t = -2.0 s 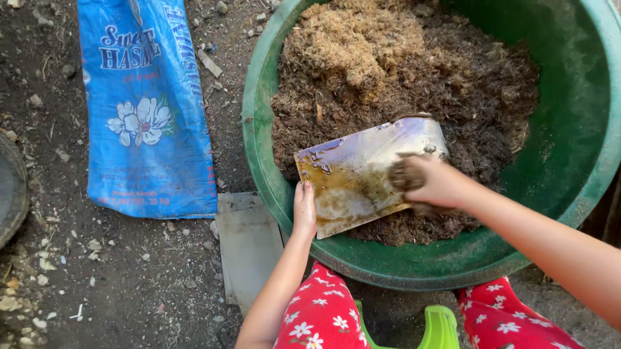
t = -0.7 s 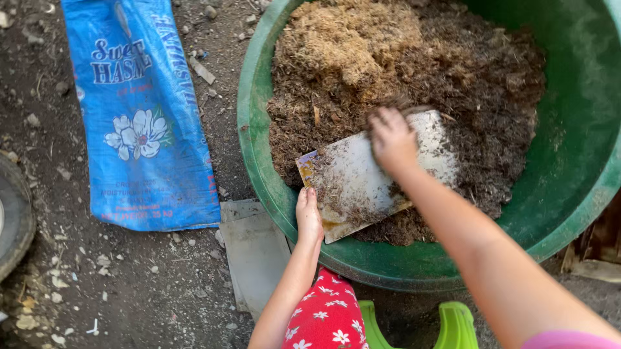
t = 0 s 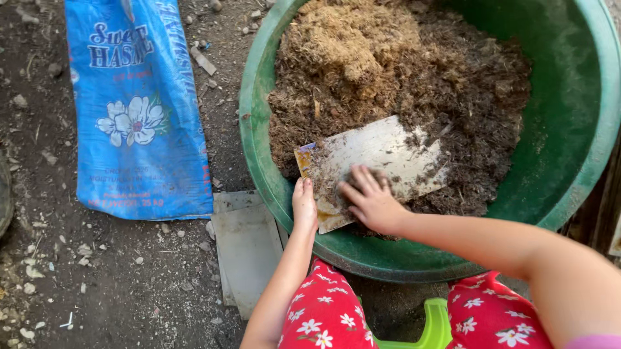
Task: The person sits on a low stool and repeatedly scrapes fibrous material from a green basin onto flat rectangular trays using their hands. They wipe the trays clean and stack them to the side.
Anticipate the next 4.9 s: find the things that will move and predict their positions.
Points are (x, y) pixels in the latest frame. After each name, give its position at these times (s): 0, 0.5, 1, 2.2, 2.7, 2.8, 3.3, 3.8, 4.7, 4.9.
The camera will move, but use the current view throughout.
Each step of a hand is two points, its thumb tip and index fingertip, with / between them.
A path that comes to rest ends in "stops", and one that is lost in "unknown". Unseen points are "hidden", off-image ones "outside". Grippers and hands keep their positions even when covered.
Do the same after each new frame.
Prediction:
handful of brown fiber: (359, 188) hidden hidden (452, 193) (366, 170) (342, 155) (337, 201) (324, 200) (318, 159) (330, 197)
left hand: (308, 177)/(314, 172) (305, 185)/(306, 179) (302, 188)/(303, 182) (299, 184)/(302, 178) (307, 185)/(303, 172) (307, 184)/(303, 171) (315, 191)/(309, 172) (312, 191)/(307, 174) stops
right hand: (353, 205)/(341, 179) (442, 140)/(449, 115) (352, 182)/(346, 157) (453, 205)/(464, 170) (357, 173)/(362, 139) (334, 163)/(342, 129) (356, 221)/(331, 200) (336, 215)/(317, 196) (324, 173)/(309, 154) (344, 211)/(324, 189)

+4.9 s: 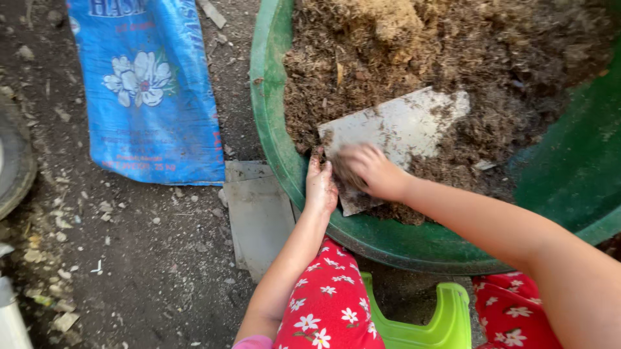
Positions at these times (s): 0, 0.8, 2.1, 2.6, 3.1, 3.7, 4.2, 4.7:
flat rectangular metal tray: (394, 145) (390, 148) (404, 142) (391, 138) (350, 130) (366, 143) (385, 130) outside
handful of brown fiber: (349, 169) (462, 124) (483, 146) (461, 138) (425, 126) (374, 108) hidden hidden
left hand: (328, 157)/(323, 142) (331, 159)/(328, 152) (349, 172)/(348, 166) (338, 162)/(331, 157) (275, 146)/(276, 144) (313, 176)/(304, 165) (331, 147)/(314, 133) (537, 14)/outside
right hand: (363, 184)/(344, 159) (446, 132)/(455, 115) (471, 143)/(495, 126) (457, 163)/(454, 128) (461, 194)/(484, 150) (358, 139)/(350, 120) (459, 153)/(457, 133) (432, 217)/(436, 166)

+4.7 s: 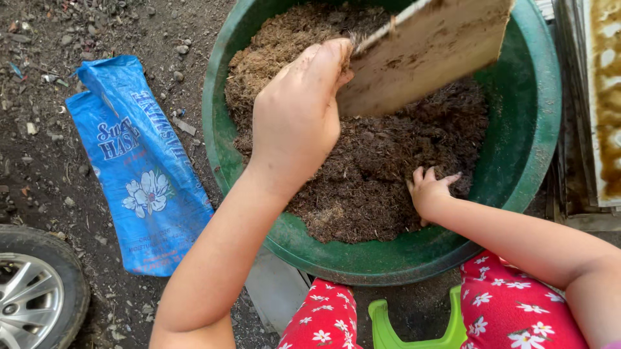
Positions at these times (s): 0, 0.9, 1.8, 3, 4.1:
flat rectangular metal tray: (422, 53) (349, 156) (353, 167) stops
handful of brown fiber: hidden hidden (399, 125) (344, 121) (442, 132)
left hand: (334, 80)/(342, 56) (298, 197)/(292, 184) (308, 210)/(298, 203) stops
right hand: (424, 226)/(409, 177) (438, 191)/(417, 165) (389, 140)/(383, 127) (340, 135)/(325, 123) (448, 153)/(448, 111)

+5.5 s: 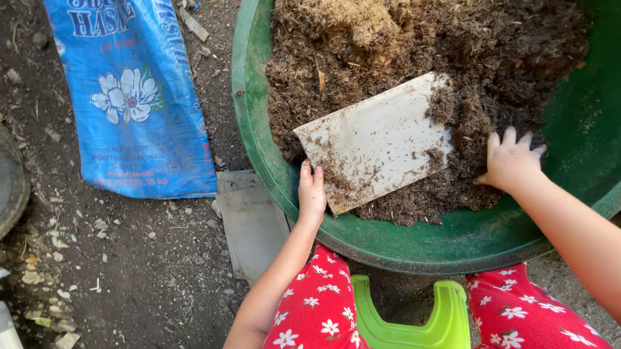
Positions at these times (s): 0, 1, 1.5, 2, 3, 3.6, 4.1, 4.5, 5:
flat rectangular metal tray: (376, 142) (379, 143) (374, 142) (367, 144) (380, 144) (378, 141) (379, 142) (371, 145) (352, 140)
handful of brown fiber: hidden (347, 129) (368, 113) (398, 110) (348, 206) (351, 203) (463, 118) (445, 81) hidden
left hand: (319, 168)/(310, 157) (326, 166)/(323, 150) (327, 180)/(321, 150) (316, 164)/(317, 151) (327, 172)/(320, 162) (322, 171)/(316, 162) (333, 174)/(321, 158) (324, 172)/(316, 157) (289, 165)/(283, 151)
right hand: (476, 182)/(495, 133) (346, 141)/(342, 107) (363, 125)/(355, 107) (392, 119)/(383, 115) (357, 215)/(344, 211) (360, 216)/(349, 213) (443, 127)/(460, 109) (433, 100)/(427, 79) (367, 187)/(373, 155)

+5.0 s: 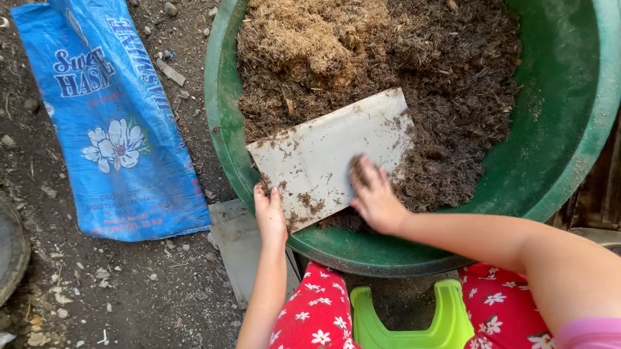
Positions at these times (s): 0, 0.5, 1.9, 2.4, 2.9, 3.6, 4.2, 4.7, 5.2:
flat rectangular metal tray: (332, 157) (335, 158) (356, 88) (150, 298) (256, 280) stops
left hand: (276, 189)/(269, 177) (284, 179)/(278, 169) (309, 83)/(307, 81) (131, 278)/(126, 273) (226, 270)/(199, 273) (286, 136)/(260, 100) (428, 120)/(413, 73) (437, 121)/(418, 73) (286, 93)/(281, 83)
right hand: (354, 199)/(354, 168) (415, 151)/(425, 127) (469, 144)/(466, 133) (470, 116)/(463, 110) (548, 104)/(543, 90) (582, 160)/(565, 158) outside/(592, 138) outside outside

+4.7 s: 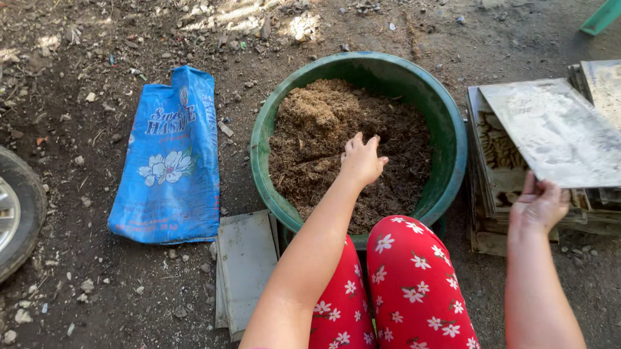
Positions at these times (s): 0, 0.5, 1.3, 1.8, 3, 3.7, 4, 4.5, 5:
flat rectangular metal tray: (248, 269) (248, 269) (250, 277) (233, 280) (229, 254) (229, 254) (229, 254) (233, 286) (235, 296)
flat rectangular metal tray with brown stains: (563, 131) (441, 116) (396, 154) (375, 171) (344, 168) (315, 174) (322, 179) (336, 175) (336, 175)
left hand: (386, 160)/(376, 137) (303, 142)/(300, 142) (291, 294)/(266, 270) (269, 303)/(251, 272) (284, 173)/(285, 172) (272, 179)/(268, 175) (270, 193)/(266, 188) (211, 270)/(189, 269) (218, 278)/(191, 285)
right hand: (548, 178)/(554, 180) (511, 148)/(508, 142) unknown

